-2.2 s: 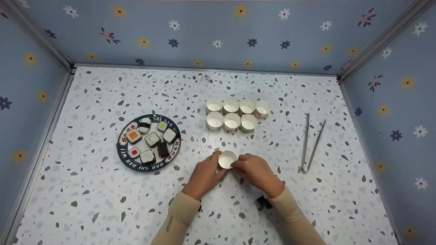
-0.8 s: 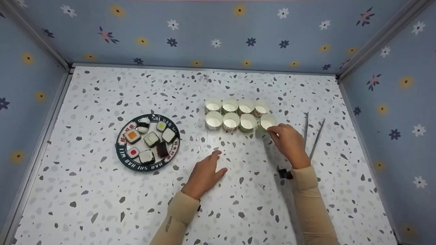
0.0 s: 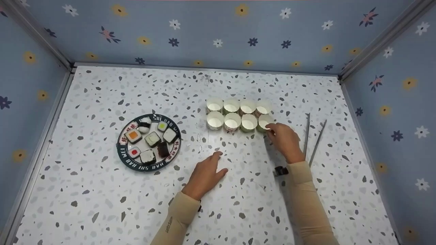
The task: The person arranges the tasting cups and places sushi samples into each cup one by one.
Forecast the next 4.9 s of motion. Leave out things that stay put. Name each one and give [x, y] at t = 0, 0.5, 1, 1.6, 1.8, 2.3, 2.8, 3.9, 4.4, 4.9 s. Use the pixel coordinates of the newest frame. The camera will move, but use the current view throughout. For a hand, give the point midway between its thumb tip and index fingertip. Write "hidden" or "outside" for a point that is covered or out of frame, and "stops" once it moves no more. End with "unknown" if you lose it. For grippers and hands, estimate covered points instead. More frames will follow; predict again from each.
metal tongs: [312, 143] [312, 143] [312, 143] [312, 143] [312, 143] [312, 143] [312, 142] [310, 136] [280, 131] [230, 144]
left hand: [220, 158] [220, 158] [220, 158] [201, 152] [181, 149] [132, 154] [123, 158] [126, 157] stops
right hand: [262, 128] [261, 134] [253, 149] [263, 144] [270, 142] [297, 138] [305, 145] [307, 139] [277, 137] [237, 148]

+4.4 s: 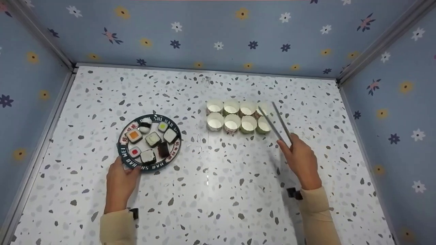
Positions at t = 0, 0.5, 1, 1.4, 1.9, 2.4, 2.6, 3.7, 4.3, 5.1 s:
metal tongs: [280, 130] [231, 143] [202, 147] [194, 147] [193, 147] [194, 146] [197, 141] [231, 116] stops
white-topped square sushi: [170, 136] [170, 136] [170, 136] [170, 136] [170, 136] [171, 134] [174, 129] [213, 102] [215, 104] [215, 107]
right hand: [277, 138] [237, 149] [207, 152] [200, 152] [199, 152] [201, 151] [204, 147] [235, 126] stops

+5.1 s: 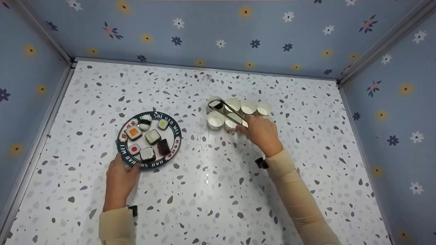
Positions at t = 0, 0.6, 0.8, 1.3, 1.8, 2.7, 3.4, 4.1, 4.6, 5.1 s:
metal tongs: [234, 116] [220, 125] [213, 132] [194, 152] [187, 156] [189, 154] [210, 137] [245, 119] [249, 118] [248, 117]
dark seaweed sushi with red roe: [163, 147] [163, 147] [163, 147] [163, 147] [163, 146] [166, 145] [188, 124] [227, 102] [232, 103] [231, 104]
right hand: [237, 123] [227, 133] [221, 138] [203, 157] [197, 162] [198, 161] [218, 144] [250, 129] stops

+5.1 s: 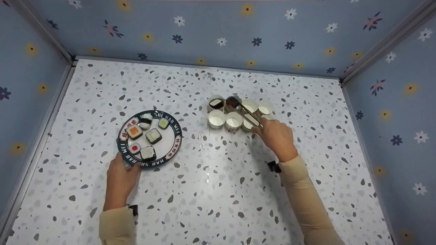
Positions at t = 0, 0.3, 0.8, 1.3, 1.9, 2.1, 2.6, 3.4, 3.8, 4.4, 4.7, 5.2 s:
metal tongs: [249, 116] [249, 116] [250, 116] [245, 121] [212, 137] [200, 145] [182, 158] [173, 161] [173, 161] [179, 156] [186, 150] [211, 136]
white rice sushi with seaweed wrap: [148, 153] [148, 153] [148, 153] [148, 153] [148, 153] [148, 153] [148, 153] [148, 153] [148, 153] [154, 148] [161, 140] [189, 122]
right hand: [252, 126] [253, 126] [252, 124] [247, 128] [218, 142] [208, 149] [191, 163] [184, 165] [184, 165] [189, 161] [196, 155] [219, 141]

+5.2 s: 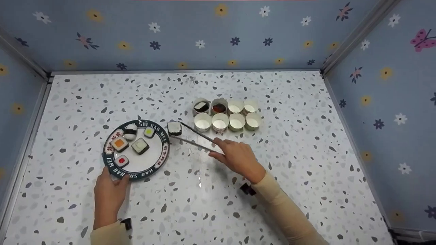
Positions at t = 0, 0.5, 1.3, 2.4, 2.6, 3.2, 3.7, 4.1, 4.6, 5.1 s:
metal tongs: [198, 140] [227, 124] [254, 117] [254, 116] [254, 116] [254, 115] [249, 115] [233, 121] [205, 132] [175, 149]
white rice sushi with seaweed wrap: [174, 129] [205, 109] [235, 102] [235, 104] stops
right hand: [207, 144] [233, 132] [258, 125] [260, 124] [259, 124] [260, 123] [255, 123] [238, 125] [213, 136] [185, 152]

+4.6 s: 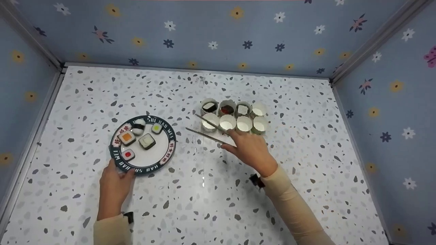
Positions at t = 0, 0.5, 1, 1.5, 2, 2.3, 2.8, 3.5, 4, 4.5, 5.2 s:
metal tongs: [213, 132] [182, 147] [171, 149] [170, 149] [169, 148] [171, 148] [179, 145] [224, 126] [256, 121] [278, 122] [276, 122]
square sushi with pale green center: [147, 142] [147, 142] [147, 142] [147, 141] [147, 141] [148, 141] [156, 134] [203, 112] [237, 105] [262, 106] [260, 108]
right hand: [220, 137] [192, 151] [182, 154] [180, 154] [179, 153] [180, 153] [189, 149] [231, 133] [262, 132] [281, 131] [279, 132]

